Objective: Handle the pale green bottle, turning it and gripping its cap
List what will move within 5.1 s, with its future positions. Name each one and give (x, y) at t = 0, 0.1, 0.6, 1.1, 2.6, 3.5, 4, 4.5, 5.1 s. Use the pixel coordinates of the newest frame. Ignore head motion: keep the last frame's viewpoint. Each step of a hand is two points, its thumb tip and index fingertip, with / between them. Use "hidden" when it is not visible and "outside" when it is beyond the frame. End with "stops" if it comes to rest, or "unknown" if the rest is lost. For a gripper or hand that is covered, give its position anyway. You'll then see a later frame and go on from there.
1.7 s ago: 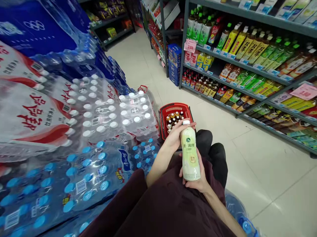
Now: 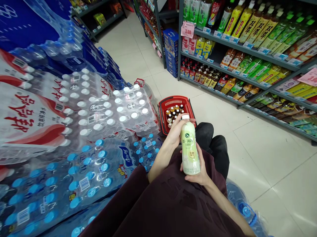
pale green bottle with white cap: (190, 146) (190, 146) (189, 146) (190, 146) (189, 142) (189, 141) (191, 143) (193, 143) (196, 144)
left hand: (190, 119)/(189, 115) (190, 119)/(189, 115) (185, 117)/(189, 114) (188, 117)/(188, 115) (186, 116)/(184, 113) (178, 116)/(185, 111) (185, 121)/(188, 113) (190, 121)/(190, 114) (189, 120)/(192, 116)
right hand: (187, 182)/(195, 143) (187, 182)/(195, 143) (186, 181)/(196, 143) (187, 179)/(196, 143) (200, 157)/(187, 151) (190, 166)/(194, 146) (199, 156)/(189, 148) (202, 151)/(187, 151) (206, 151)/(191, 151)

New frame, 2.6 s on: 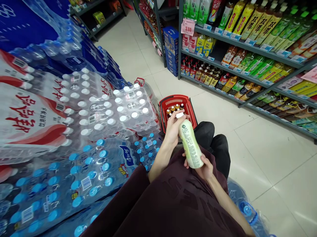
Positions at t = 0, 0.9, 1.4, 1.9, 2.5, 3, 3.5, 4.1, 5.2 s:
pale green bottle with white cap: (190, 142) (190, 141) (192, 142) (194, 143) (197, 144) (197, 144) (196, 144) (198, 145) (201, 154)
left hand: (187, 116)/(184, 112) (179, 116)/(185, 110) (186, 120)/(189, 113) (191, 120)/(191, 114) (189, 119)/(193, 115) (190, 119)/(192, 115) (192, 121)/(192, 115) (191, 121)/(193, 117) (201, 128)/(197, 123)
right hand: (201, 156)/(187, 150) (191, 166)/(194, 146) (200, 155)/(190, 148) (203, 151)/(188, 151) (207, 151)/(192, 150) (206, 150)/(192, 150) (206, 151)/(192, 150) (204, 148)/(191, 154) unknown

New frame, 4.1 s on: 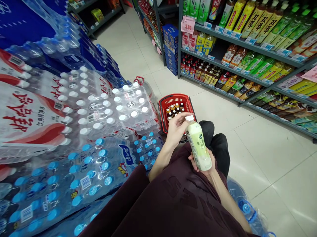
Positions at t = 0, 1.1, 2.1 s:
pale green bottle with white cap: (198, 144) (201, 153) (191, 149)
left hand: (191, 120)/(193, 116) (200, 127)/(197, 122) (198, 124)/(194, 121)

